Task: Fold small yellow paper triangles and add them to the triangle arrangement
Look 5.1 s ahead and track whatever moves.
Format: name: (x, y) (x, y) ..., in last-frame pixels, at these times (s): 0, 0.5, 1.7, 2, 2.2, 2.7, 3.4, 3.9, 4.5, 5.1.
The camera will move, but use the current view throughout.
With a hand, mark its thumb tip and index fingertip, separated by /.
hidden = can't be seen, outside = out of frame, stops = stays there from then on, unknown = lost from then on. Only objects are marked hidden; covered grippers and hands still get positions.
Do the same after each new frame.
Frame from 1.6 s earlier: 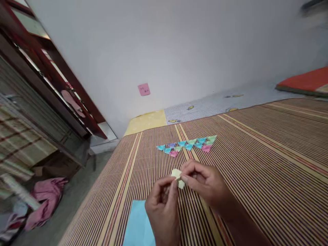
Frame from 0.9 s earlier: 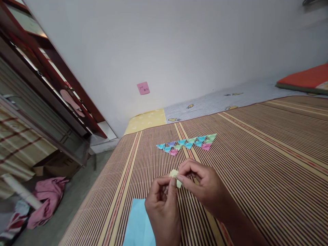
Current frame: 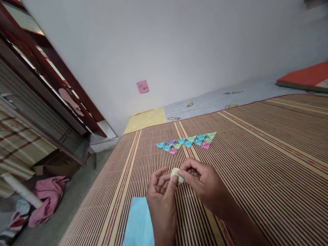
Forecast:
small yellow folded paper: (177, 175) (180, 176) (176, 173) (172, 172) (170, 172) (170, 171) (171, 171) (173, 172) (173, 173) (173, 175)
left hand: (175, 174)/(169, 171) (176, 177)/(180, 183) (174, 177)/(169, 166) (170, 176)/(172, 176) (165, 176)/(167, 175) (166, 178)/(164, 172) (168, 178)/(167, 181) (169, 174)/(166, 174) (170, 177)/(173, 184) (172, 177)/(174, 183)
right hand: (179, 171)/(182, 178) (178, 173)/(179, 181) (183, 174)/(183, 182) (181, 173)/(177, 175) (177, 175)/(174, 174) (177, 173)/(174, 177) (175, 174)/(177, 179) (175, 171)/(177, 173) (175, 174)/(178, 186) (175, 176)/(178, 188)

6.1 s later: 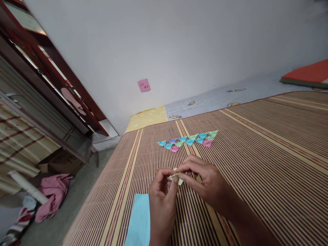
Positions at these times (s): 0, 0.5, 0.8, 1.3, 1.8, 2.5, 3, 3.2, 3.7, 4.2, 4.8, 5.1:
small yellow folded paper: (178, 177) (177, 177) (173, 174) stops
left hand: (177, 175)/(177, 175) (173, 171)/(175, 174) (165, 170)/(167, 169) (169, 173)/(166, 169) (170, 172)/(164, 169) (168, 170)/(161, 170) (171, 171)/(164, 169) (169, 170)/(162, 169) (171, 172)/(164, 169) (172, 174)/(168, 169) (172, 174)/(166, 170) (174, 173)/(170, 171)
right hand: (181, 173)/(177, 176) (183, 170)/(180, 176) (183, 169)/(181, 175) (185, 168)/(182, 174) (185, 167)/(183, 172) (178, 174)/(174, 178) (177, 170)/(175, 177) (181, 169)/(175, 172) (182, 170)/(178, 176) (182, 171)/(179, 179) (179, 172)/(177, 178) (179, 170)/(179, 176)

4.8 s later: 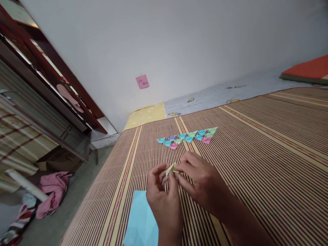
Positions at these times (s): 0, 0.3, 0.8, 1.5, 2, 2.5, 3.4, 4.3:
small yellow folded paper: (171, 169) (172, 170) (175, 172) (175, 170) (173, 170) (175, 170) (177, 169) (189, 158)
left hand: (171, 170)/(165, 167) (173, 170)/(170, 167) (181, 169)/(178, 156) (176, 167)/(170, 160) (178, 167)/(174, 162) (179, 166)/(174, 159) (164, 164)/(174, 160) (167, 165)/(170, 161)
right hand: (178, 169)/(177, 175) (178, 166)/(178, 173) (180, 169)/(177, 174) (181, 171)/(176, 172) (183, 167)/(180, 174) (185, 171)/(179, 174) (191, 164)/(184, 166) (196, 154)/(196, 157)

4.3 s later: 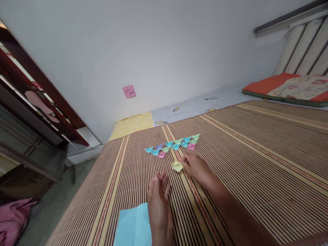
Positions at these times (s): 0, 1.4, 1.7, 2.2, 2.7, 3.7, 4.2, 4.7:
small yellow folded paper: (177, 166) hidden (171, 154) (170, 156) (173, 167) (169, 172) (167, 174) (165, 170)
left hand: (155, 177)/(159, 172) (204, 190)/(206, 189) (203, 190)/(206, 189) (177, 176)/(178, 177) (166, 176)/(163, 168) (167, 178)/(161, 172) (166, 179)/(162, 181) (164, 177)/(161, 176)

